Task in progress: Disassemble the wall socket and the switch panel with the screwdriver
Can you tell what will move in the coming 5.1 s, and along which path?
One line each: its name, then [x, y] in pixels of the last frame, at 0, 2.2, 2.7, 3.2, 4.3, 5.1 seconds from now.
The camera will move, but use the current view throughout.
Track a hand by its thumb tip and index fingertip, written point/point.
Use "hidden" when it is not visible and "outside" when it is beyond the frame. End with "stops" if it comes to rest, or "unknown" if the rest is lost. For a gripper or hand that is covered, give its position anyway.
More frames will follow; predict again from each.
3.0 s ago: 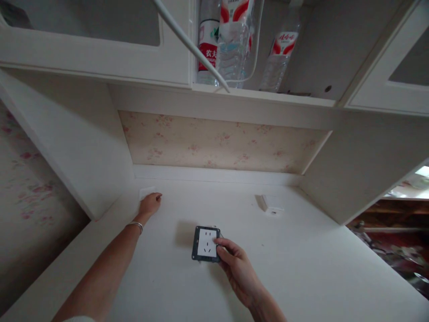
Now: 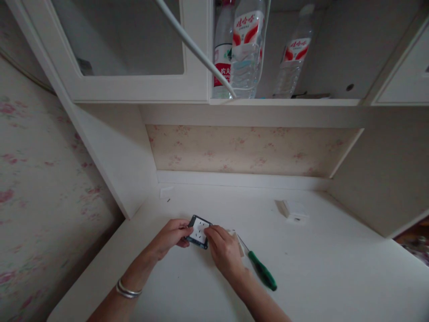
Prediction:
dark-framed white socket module: [199, 231] [179, 187] stops
open white socket back box: [237, 242] [237, 242] [237, 242] [237, 242] [231, 233] [194, 185]
small metal screw: hidden [195, 269] [193, 258] [170, 223] [166, 203] [166, 203]
left hand: [197, 229]/[196, 231] [182, 196]/[183, 196] [197, 249]/[195, 258] [171, 223]/[170, 226] [228, 260]/[242, 249] [192, 200]/[198, 191]
right hand: [211, 235]/[203, 232] [196, 265]/[193, 271] [198, 259]/[193, 258] [236, 257]/[233, 248] [264, 263]/[261, 261] [268, 255]/[266, 255]

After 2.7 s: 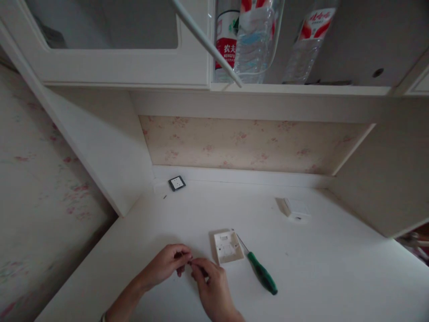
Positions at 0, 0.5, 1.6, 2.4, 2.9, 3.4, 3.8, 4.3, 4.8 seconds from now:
open white socket back box: [227, 247] [227, 247] [231, 237] [192, 181] stops
small metal screw: [190, 262] [166, 222] [162, 200] stops
dark switch body in white box: [298, 210] [298, 210] [298, 210] [298, 210] [298, 210] [280, 217] [262, 224] [230, 258] [225, 262]
white switch cover frame: [298, 206] [298, 206] [298, 206] [298, 206] [289, 210] [276, 216] [263, 221] [232, 256] [226, 262]
white switch rocker: hidden hidden hidden hidden hidden hidden [266, 220] [235, 253] [231, 261]
white switch rocker: hidden hidden hidden hidden hidden hidden [258, 222] [227, 256] [221, 261]
left hand: [194, 254]/[192, 264] [166, 222]/[165, 225] [228, 264]/[242, 253] [190, 197]/[196, 188] [207, 275]/[208, 256] [212, 291]/[213, 273] [236, 274]/[230, 242] [225, 279]/[215, 243] [216, 287]/[213, 242]
right hand: [195, 266]/[189, 265] [237, 265]/[233, 254] [265, 268]/[262, 264] [271, 260]/[267, 258] [292, 208]/[308, 202] unknown

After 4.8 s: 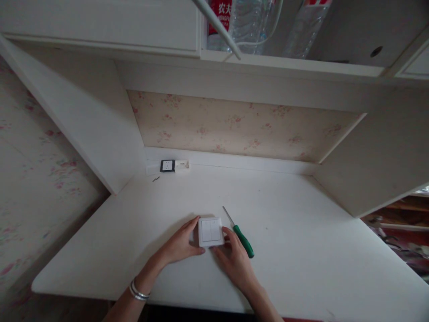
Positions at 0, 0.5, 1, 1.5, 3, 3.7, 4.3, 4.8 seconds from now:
green-handled screwdriver: [239, 234] [239, 234] [239, 234] [239, 234] [251, 232] [238, 232] [252, 236] [248, 234]
white switch cover frame: [210, 231] [211, 233] [203, 218] [197, 177] [199, 170] stops
left hand: [201, 251]/[200, 216] [201, 251]/[200, 218] [196, 230]/[194, 208] [199, 184]/[192, 178] [217, 244]/[218, 220] [218, 246]/[219, 224] stops
right hand: [218, 249]/[222, 230] [220, 248]/[221, 230] [220, 249]/[224, 230] [221, 244]/[222, 230] [257, 234]/[253, 231] [243, 235]/[243, 240] [256, 230]/[259, 245] [256, 238]/[253, 243]

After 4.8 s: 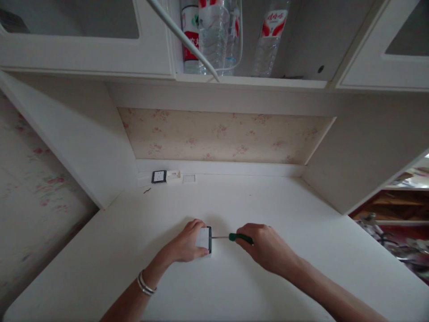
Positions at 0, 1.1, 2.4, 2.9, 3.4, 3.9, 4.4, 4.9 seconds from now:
green-handled screwdriver: [235, 237] [242, 243] [236, 231] [241, 240] [239, 239] [234, 239] [226, 236] [222, 233]
white switch rocker: [206, 238] [207, 237] [208, 241] [207, 240] [206, 237] [196, 224] [172, 229] [174, 224]
left hand: [206, 254]/[208, 230] [207, 254]/[209, 231] [204, 260]/[214, 240] [205, 261]/[216, 231] [205, 256]/[213, 224] [199, 241]/[200, 214] [179, 237]/[182, 218] [197, 256]/[199, 229]
right hand: [239, 239]/[238, 244] [244, 234]/[245, 245] [238, 231]/[237, 236] [242, 234]/[244, 243] [242, 236]/[242, 242] [237, 238]/[236, 241] [230, 236]/[227, 240] [226, 229]/[227, 236]

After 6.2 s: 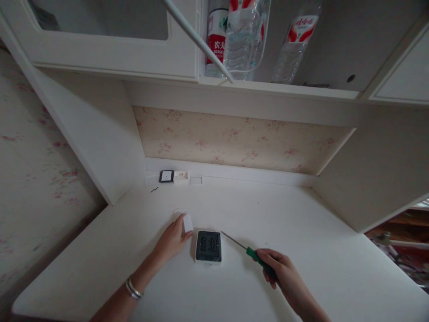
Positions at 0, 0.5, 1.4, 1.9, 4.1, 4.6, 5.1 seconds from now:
green-handled screwdriver: [253, 254] [261, 280] [245, 235] [208, 224] [196, 230] [198, 225] [196, 233]
white switch rocker: [188, 224] [185, 209] [182, 189] stops
left hand: [189, 230]/[186, 214] [191, 195]/[193, 189] [202, 257]/[202, 230] [201, 258]/[201, 230] [201, 268]/[201, 233] unknown
right hand: [258, 250]/[253, 256] [270, 279]/[263, 286] [258, 212]/[254, 217] [212, 204]/[206, 218] [193, 228]/[194, 220] [190, 230]/[190, 219] [191, 221]/[191, 219]

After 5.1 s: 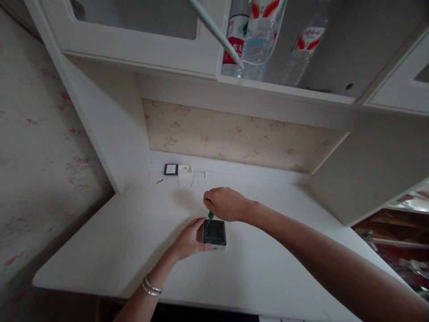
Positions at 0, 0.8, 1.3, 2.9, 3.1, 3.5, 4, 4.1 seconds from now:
green-handled screwdriver: [211, 215] [210, 211] [209, 207] [209, 216] [211, 213] [210, 211] [216, 208] [225, 209]
right hand: [207, 204]/[206, 204] [208, 208]/[202, 204] [207, 211]/[203, 205] [204, 209]/[205, 206] [211, 215]/[201, 202] [209, 214]/[200, 201] [218, 206]/[212, 203] [228, 205]/[224, 204]

